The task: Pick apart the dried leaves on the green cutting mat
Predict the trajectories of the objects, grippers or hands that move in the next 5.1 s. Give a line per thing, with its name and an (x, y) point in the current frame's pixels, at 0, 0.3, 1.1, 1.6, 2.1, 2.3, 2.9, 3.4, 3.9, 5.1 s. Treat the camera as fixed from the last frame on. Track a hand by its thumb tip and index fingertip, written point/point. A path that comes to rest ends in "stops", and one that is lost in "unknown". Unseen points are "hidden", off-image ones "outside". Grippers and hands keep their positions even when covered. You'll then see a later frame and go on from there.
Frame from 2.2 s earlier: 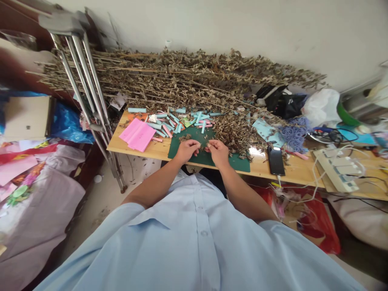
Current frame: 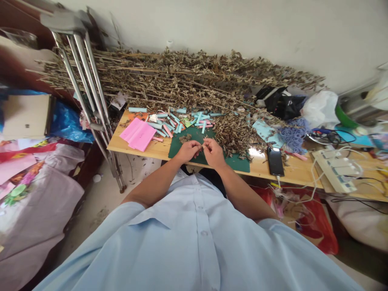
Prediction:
left hand: (201, 147)/(201, 149) (201, 145)/(200, 148) (202, 146)/(202, 148) (202, 146)/(202, 150) (201, 147)/(202, 150) (200, 147)/(202, 150) (199, 146)/(203, 145) (203, 147)/(202, 137) (202, 148)/(203, 148) (202, 147)/(202, 145)
right hand: (204, 146)/(204, 140) (207, 145)/(207, 140) (205, 159)/(204, 159) (205, 147)/(202, 141) (205, 147)/(203, 140) (207, 145)/(204, 140) (207, 145)/(205, 140) (204, 147)/(203, 141) (205, 145)/(205, 141) (205, 148)/(202, 145)

